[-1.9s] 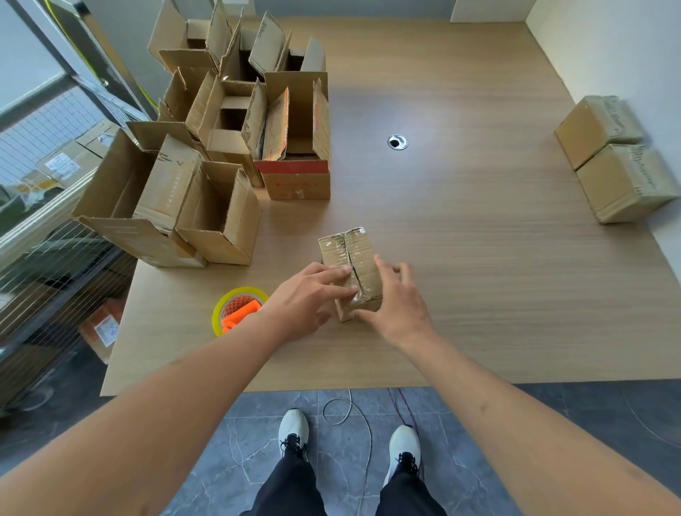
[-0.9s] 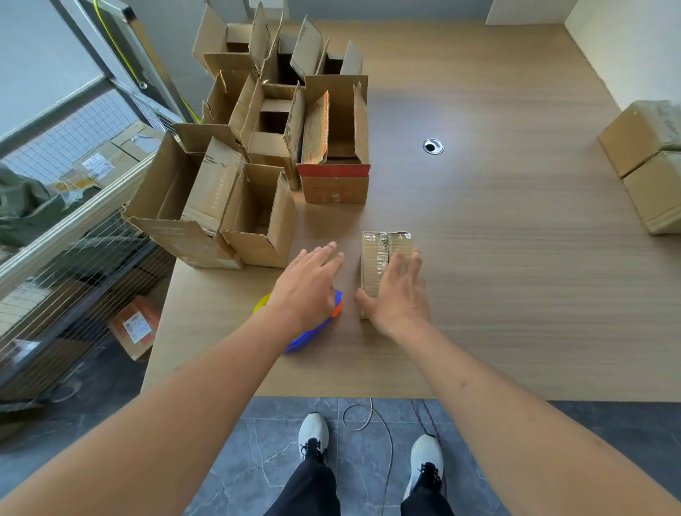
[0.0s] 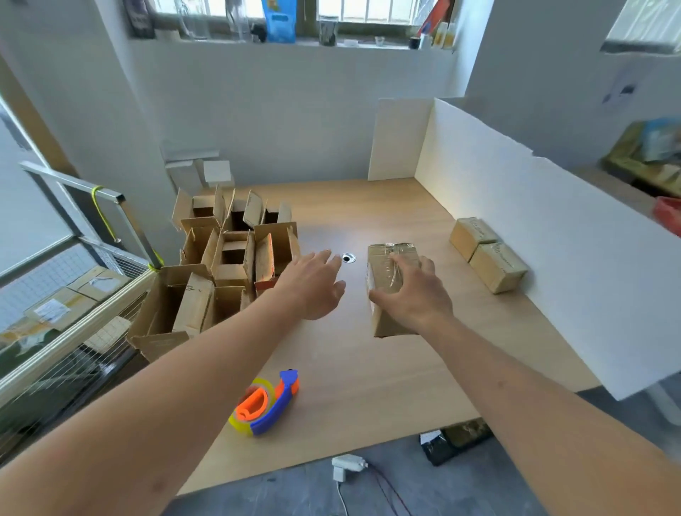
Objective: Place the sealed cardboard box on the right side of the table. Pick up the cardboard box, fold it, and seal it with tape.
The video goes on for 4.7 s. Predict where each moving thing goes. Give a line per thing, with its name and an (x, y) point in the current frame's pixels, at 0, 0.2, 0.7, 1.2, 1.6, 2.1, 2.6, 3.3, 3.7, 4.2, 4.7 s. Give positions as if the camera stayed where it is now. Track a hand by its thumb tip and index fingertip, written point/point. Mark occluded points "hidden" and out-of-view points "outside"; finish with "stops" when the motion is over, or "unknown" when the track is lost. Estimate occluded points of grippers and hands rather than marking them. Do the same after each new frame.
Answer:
small taped cardboard box with white label: (392, 288) (443, 282) (584, 304) (573, 289) (541, 298) (520, 301) (523, 294) (519, 300) stops
left hand: (342, 280)/(335, 258) (398, 273)/(385, 258) (557, 287)/(533, 273) (550, 269)/(533, 257) (525, 268)/(512, 262) (515, 291)/(500, 278) (515, 287)/(503, 277) (497, 228)/(474, 219) (408, 260)/(386, 250) (261, 316)/(246, 308) (198, 315)/(193, 308)
right hand: (372, 291)/(392, 255) (431, 285)/(449, 244) (604, 310)/(611, 264) (590, 285)/(592, 256) (553, 291)/(553, 270) (531, 301)/(533, 281) (531, 282)/(530, 271) (514, 216)/(498, 217) (430, 242)/(417, 240) (282, 303)/(285, 300) (228, 313)/(229, 306)

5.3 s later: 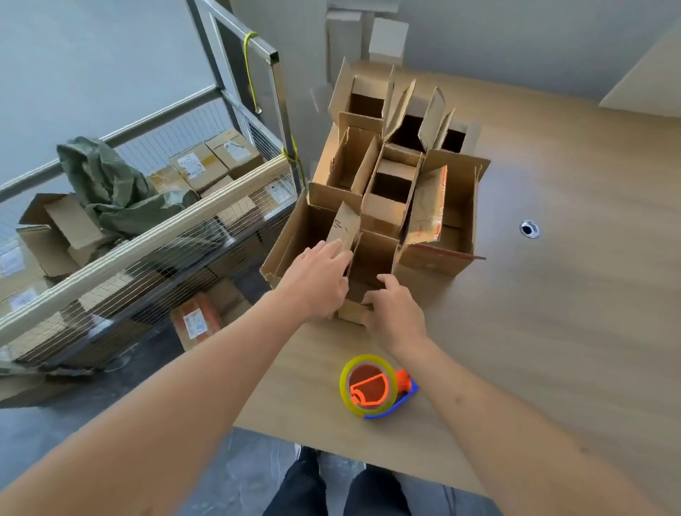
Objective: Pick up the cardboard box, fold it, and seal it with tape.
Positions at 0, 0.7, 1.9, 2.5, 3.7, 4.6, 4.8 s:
small plain brown cardboard box: (368, 277) (426, 304) (497, 393) (473, 386) (449, 399) (456, 403) (460, 408)
blue and orange tape dispenser with yellow roll: (376, 387) (376, 387) (376, 387) (376, 387) (407, 370) stops
left hand: (345, 275)/(350, 251) (386, 289)/(406, 251) (469, 410)/(492, 388) (436, 381)/(429, 365) (400, 401)/(456, 381) stops
right hand: (371, 312)/(362, 304) (465, 337)/(459, 336) (544, 406)/(532, 357) (498, 399)/(500, 388) (482, 399)/(472, 384) (475, 372)/(460, 384) (486, 401)/(461, 386)

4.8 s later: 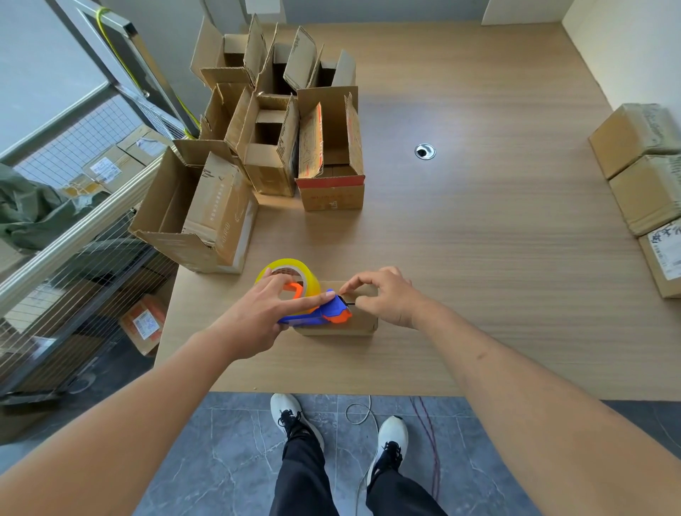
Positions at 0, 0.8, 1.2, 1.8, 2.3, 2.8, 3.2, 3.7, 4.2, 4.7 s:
small plain brown cardboard box: (340, 312) (341, 316) (347, 323) (347, 323) (351, 323) (345, 312) (342, 309) (350, 313) stops
blue and orange tape dispenser with yellow roll: (303, 297) (306, 300) (315, 302) (317, 303) (322, 307) (297, 300) (288, 308) (292, 309) stops
left hand: (287, 322)/(327, 288) (293, 330)/(327, 288) (294, 323)/(338, 289) (298, 325)/(339, 293) (339, 330)/(351, 288) (305, 316)/(326, 286) (300, 326)/(317, 290) (300, 328)/(320, 295) (303, 321)/(325, 290) (304, 323)/(327, 290)
right hand: (357, 298)/(342, 294) (358, 288)/(352, 293) (375, 302)/(370, 304) (387, 310)/(384, 309) (390, 289)/(384, 294) (381, 291)/(375, 289) (382, 282)/(376, 287) (392, 301)/(387, 308) (392, 297)/(391, 302) (388, 296)/(386, 299)

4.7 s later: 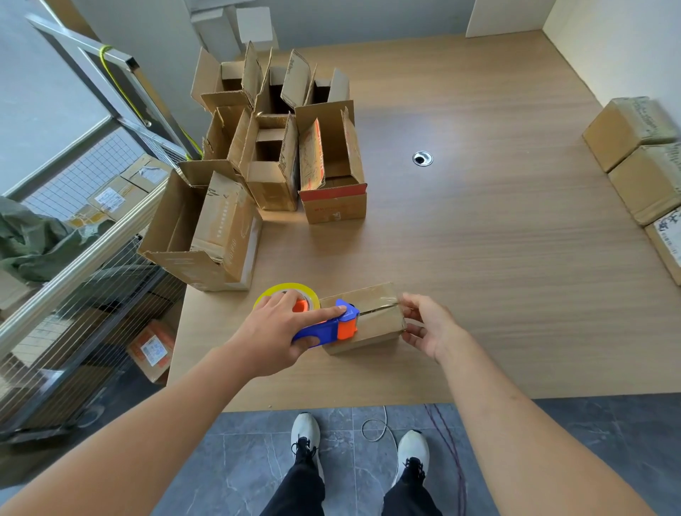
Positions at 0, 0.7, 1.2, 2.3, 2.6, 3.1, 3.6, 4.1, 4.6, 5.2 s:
small plain brown cardboard box: (364, 317) (363, 317) (354, 319) (356, 306) (357, 308) (361, 306) (366, 304) stops
blue and orange tape dispenser with yellow roll: (309, 317) (308, 318) (307, 316) (264, 346) (264, 350) (270, 348) (259, 338) (264, 322) (281, 319) (301, 323)
left hand: (317, 333)/(338, 297) (318, 335)/(340, 299) (319, 330)/(339, 296) (272, 341)/(289, 315) (268, 348)/(288, 317) (280, 337)/(301, 312) (278, 320)/(295, 303) (271, 323)/(288, 284) (274, 333)/(295, 288) (287, 341)/(316, 295)
right hand: (400, 301)/(397, 304) (394, 310)/(383, 301) (373, 285)/(372, 268) (329, 301)/(349, 278) (322, 314)/(346, 280) (324, 314)/(345, 278) (327, 319)/(346, 282) (353, 338)/(340, 293) (334, 297)/(322, 284) (337, 305)/(333, 309)

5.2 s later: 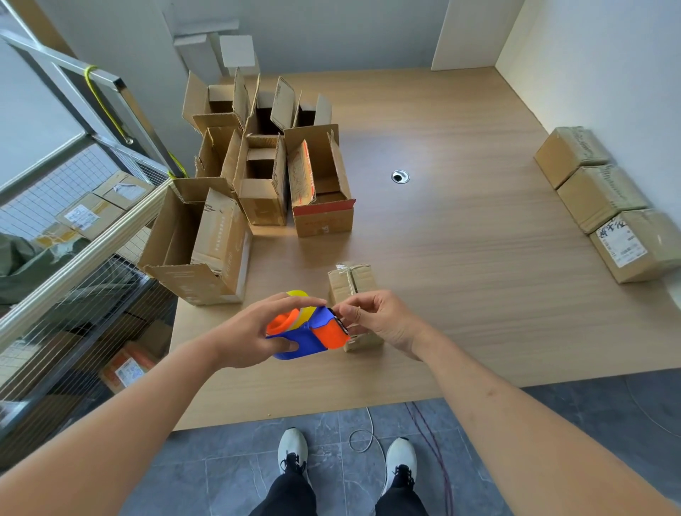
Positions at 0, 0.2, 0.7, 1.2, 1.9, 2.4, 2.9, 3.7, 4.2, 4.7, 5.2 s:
small plain brown cardboard box: (355, 305) (355, 305) (355, 305) (355, 305) (347, 300) (345, 298) (345, 295) (369, 303) (359, 284) (353, 278) (355, 278)
blue and orange tape dispenser with yellow roll: (305, 327) (315, 332) (295, 372) (292, 361) (292, 361) (284, 363) (273, 357) (276, 316) (287, 307) (293, 312) (307, 313)
left hand: (292, 345)/(319, 300) (300, 348)/(332, 304) (290, 372)/(315, 332) (291, 359)/(311, 326) (291, 359)/(309, 326) (285, 357)/(299, 328) (282, 340)/(290, 341) (275, 325)/(285, 281) (285, 315)/(298, 273) (282, 332)/(306, 290) (292, 331)/(323, 291)
right hand: (339, 308)/(334, 313) (345, 315)/(342, 316) (402, 322)/(401, 322) (392, 319)/(389, 319) (347, 313)/(345, 288) (334, 326)/(333, 293) (331, 327)/(331, 290) (325, 310)/(337, 281) (346, 321)/(345, 300) (360, 310)/(337, 296) (339, 295)/(332, 300)

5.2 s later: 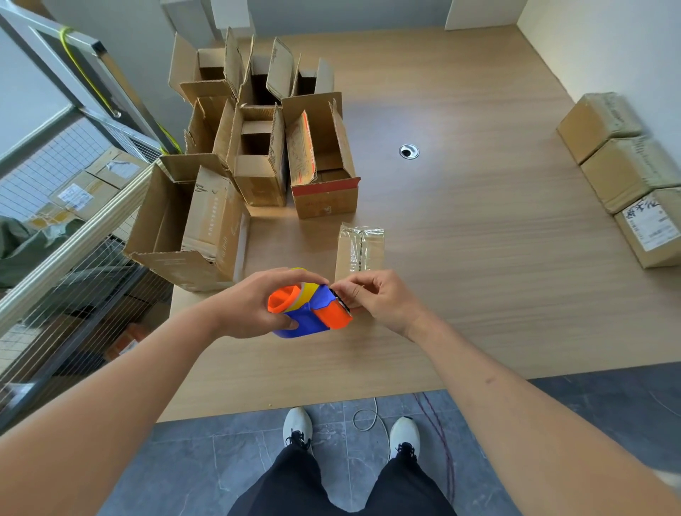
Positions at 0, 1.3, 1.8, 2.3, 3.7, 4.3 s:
blue and orange tape dispenser with yellow roll: (308, 305) (281, 294) (286, 290) (272, 298) (283, 290) (261, 294)
left hand: (291, 324)/(325, 281) (285, 285)/(307, 269) (291, 280)/(313, 263) (274, 293)/(296, 276) (289, 287)/(289, 262) (322, 273)/(335, 253)
right hand: (342, 285)/(335, 290) (391, 292)/(388, 294) (364, 262)/(374, 237) (339, 280)/(350, 250) (333, 285)/(352, 251) (343, 300)/(359, 241)

